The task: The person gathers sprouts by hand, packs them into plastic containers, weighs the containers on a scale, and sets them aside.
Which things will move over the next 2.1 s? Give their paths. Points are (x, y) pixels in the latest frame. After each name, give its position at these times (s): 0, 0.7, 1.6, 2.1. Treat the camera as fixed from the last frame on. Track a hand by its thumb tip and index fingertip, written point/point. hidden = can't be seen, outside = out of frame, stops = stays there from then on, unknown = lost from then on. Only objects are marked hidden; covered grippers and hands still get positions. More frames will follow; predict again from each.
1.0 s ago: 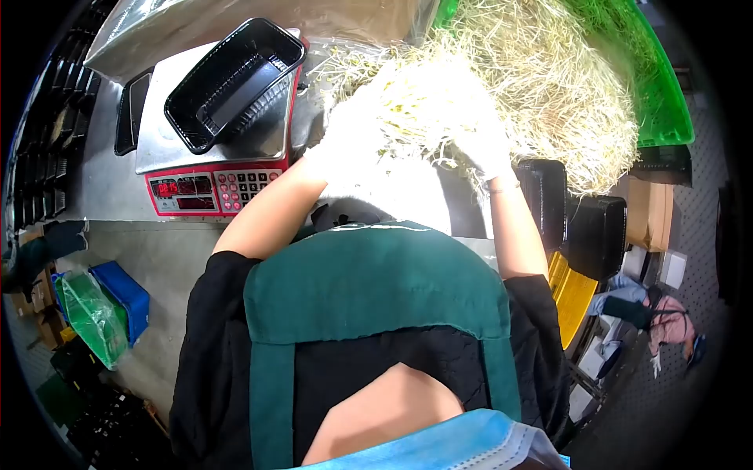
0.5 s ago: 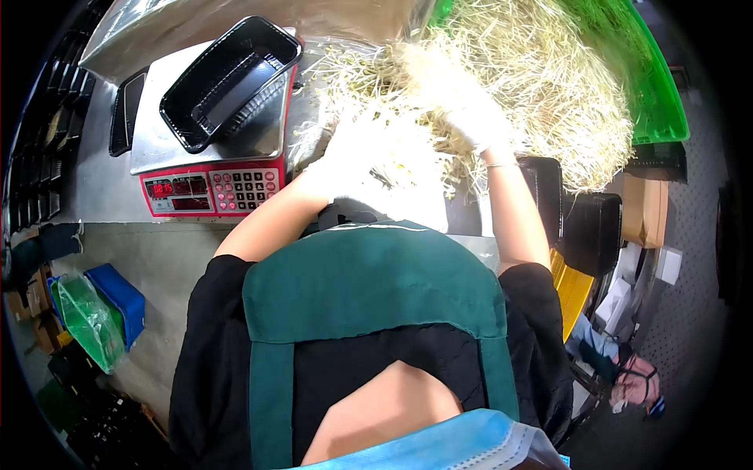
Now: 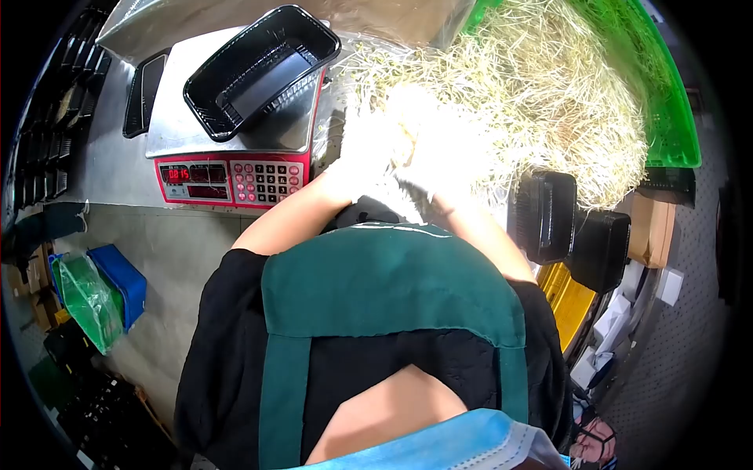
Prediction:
black plastic container: (261, 70) (260, 66) (256, 85) (272, 90)
bunch of bean sprouts: (406, 129) (445, 128) (224, 95) (272, 85)
left hand: (403, 131)/(405, 89) (235, 104)/(206, 78) (209, 79)/(196, 59) (277, 123)/(253, 41)
right hand: (390, 146)/(423, 98) (485, 126)/(450, 93) (219, 111)/(226, 60) (319, 102)/(297, 48)

